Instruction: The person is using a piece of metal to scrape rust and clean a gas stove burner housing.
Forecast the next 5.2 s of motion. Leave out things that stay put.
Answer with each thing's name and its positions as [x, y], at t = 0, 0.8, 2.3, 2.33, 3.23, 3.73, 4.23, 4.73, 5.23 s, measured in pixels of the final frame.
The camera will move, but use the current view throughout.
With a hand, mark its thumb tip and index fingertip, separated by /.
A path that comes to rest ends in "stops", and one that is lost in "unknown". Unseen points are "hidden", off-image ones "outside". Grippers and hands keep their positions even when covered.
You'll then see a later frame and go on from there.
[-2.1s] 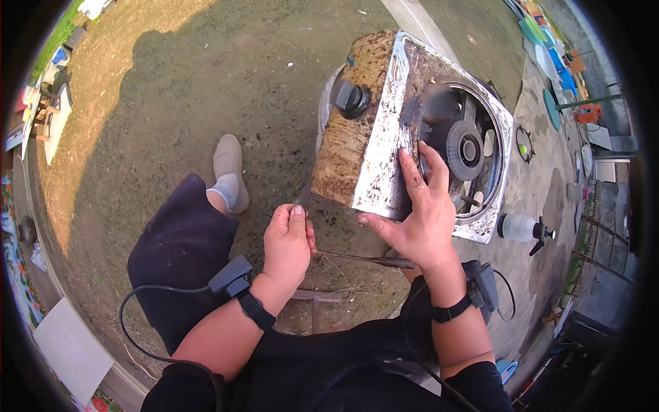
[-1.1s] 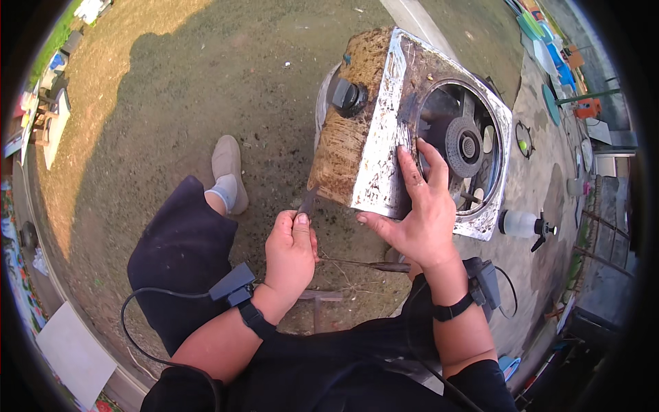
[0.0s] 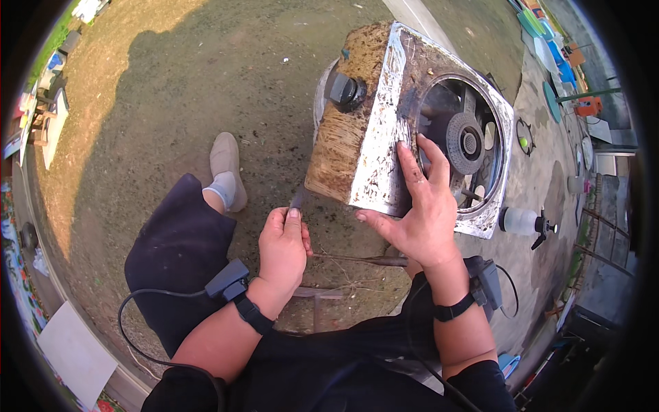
rusty sickle with a curved blade: [298, 200] [337, 205] [339, 204] [343, 205] [329, 198] [335, 202] [334, 196] [330, 188] [346, 202]
left hand: [294, 209]/[300, 218] [326, 234]/[325, 202] [329, 239]/[330, 201] [331, 238]/[332, 201] [324, 236]/[322, 200] [321, 233]/[319, 198] [332, 233]/[326, 195] [331, 228]/[327, 190] [337, 230]/[337, 192]

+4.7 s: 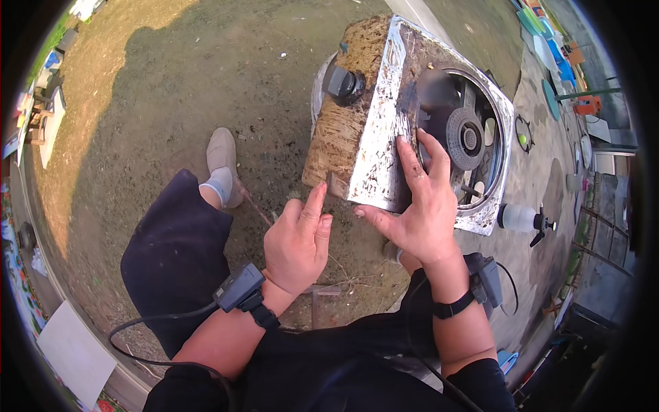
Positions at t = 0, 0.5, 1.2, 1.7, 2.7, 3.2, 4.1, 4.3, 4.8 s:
rusty sickle with a curved blade: [327, 183] [344, 198] [346, 199] [336, 190] [348, 189] [339, 177] [336, 166] [333, 160] [347, 172]
left hand: [329, 224]/[324, 185] [335, 226]/[335, 187] [341, 235]/[344, 197] [330, 224]/[330, 186] [340, 226]/[342, 189] [322, 211]/[329, 178] [323, 201]/[328, 169] [335, 205]/[339, 171] [333, 211]/[339, 177]

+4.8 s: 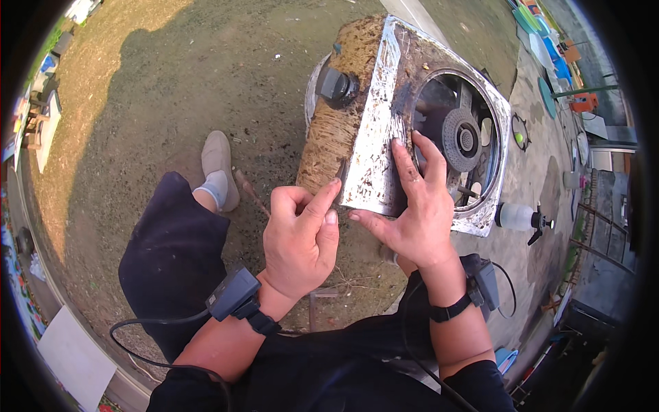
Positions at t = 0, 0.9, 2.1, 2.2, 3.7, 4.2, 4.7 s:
rusty sickle with a curved blade: [341, 175] [315, 163] [308, 175] [320, 183] [309, 160] stops
left hand: [327, 214]/[333, 180] [305, 194]/[310, 167] [312, 224]/[319, 194] [310, 220]/[314, 190] [294, 185]/[298, 164] [291, 178]/[297, 160] [297, 173]/[303, 153]

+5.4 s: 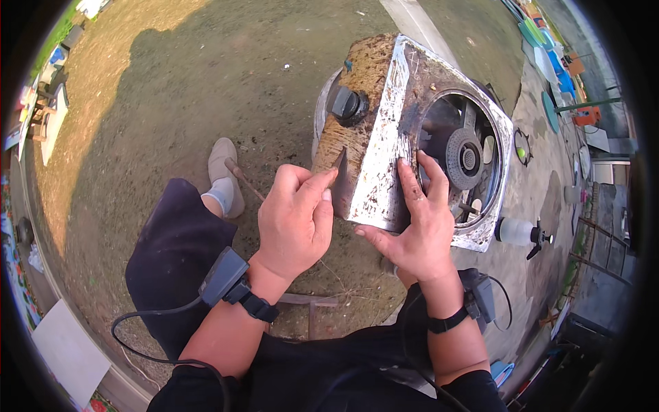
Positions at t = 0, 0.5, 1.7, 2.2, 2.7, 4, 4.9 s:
rusty sickle with a curved blade: [340, 168] [341, 189] [328, 176] [284, 194] [315, 208] [427, 73] [431, 89]
rusty single-burner gas stove: [410, 141] [409, 141] [416, 143] [425, 142] [428, 141] [407, 142] [405, 140]
left hand: [321, 192]/[330, 172] [335, 224]/[347, 196] [324, 214]/[328, 184] [271, 201]/[283, 175] [295, 181]/[315, 161] [332, 183]/[308, 161] [334, 184]/[312, 161]
right hand: [364, 230]/[404, 163] [361, 231]/[401, 162] [359, 227]/[400, 159] [361, 231]/[404, 166] [331, 272]/[344, 217] [453, 89]/[446, 85] [457, 99]/[445, 85]

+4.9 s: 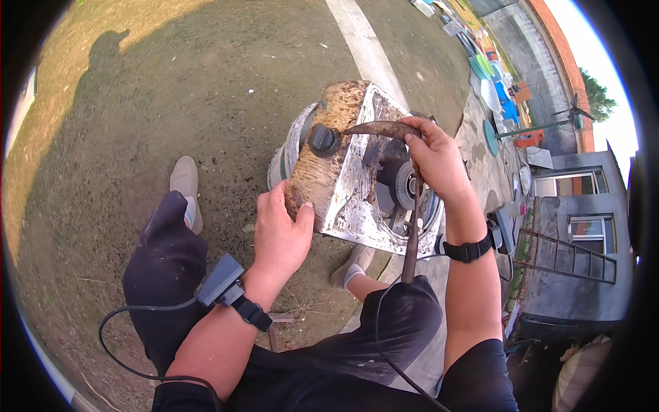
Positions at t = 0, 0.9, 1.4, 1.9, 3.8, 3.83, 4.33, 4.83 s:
rusty sickle with a curved blade: [389, 129] [398, 136] [394, 140] [388, 144] [382, 158] [380, 159] [385, 157] [384, 151]
left hand: [304, 205]/[283, 184] [329, 217]/[289, 181] unknown
right hand: [410, 138]/[401, 126] [416, 147]/[410, 134] [415, 153]/[407, 140] [409, 154]/[400, 141] [404, 169]/[396, 155] [404, 167]/[396, 154] [407, 167]/[399, 153] [399, 164]/[393, 149]

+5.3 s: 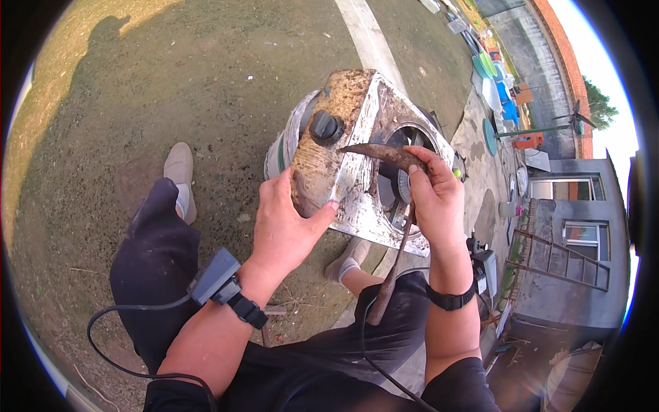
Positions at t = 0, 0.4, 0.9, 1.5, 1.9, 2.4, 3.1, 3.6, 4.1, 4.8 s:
rusty sickle with a curved blade: [389, 153] [378, 169] [408, 94] [392, 98] [385, 100] [411, 79] [403, 77] [400, 78] [398, 82] [403, 89]
right hand: [407, 172]/[401, 156] [407, 175]/[401, 159] [426, 105]/[418, 94] [414, 103]/[405, 93] [407, 105]/[398, 96] [424, 89]/[416, 75] [421, 87]/[413, 76] [417, 90]/[409, 78] [411, 98]/[404, 85] [418, 106]/[409, 93]

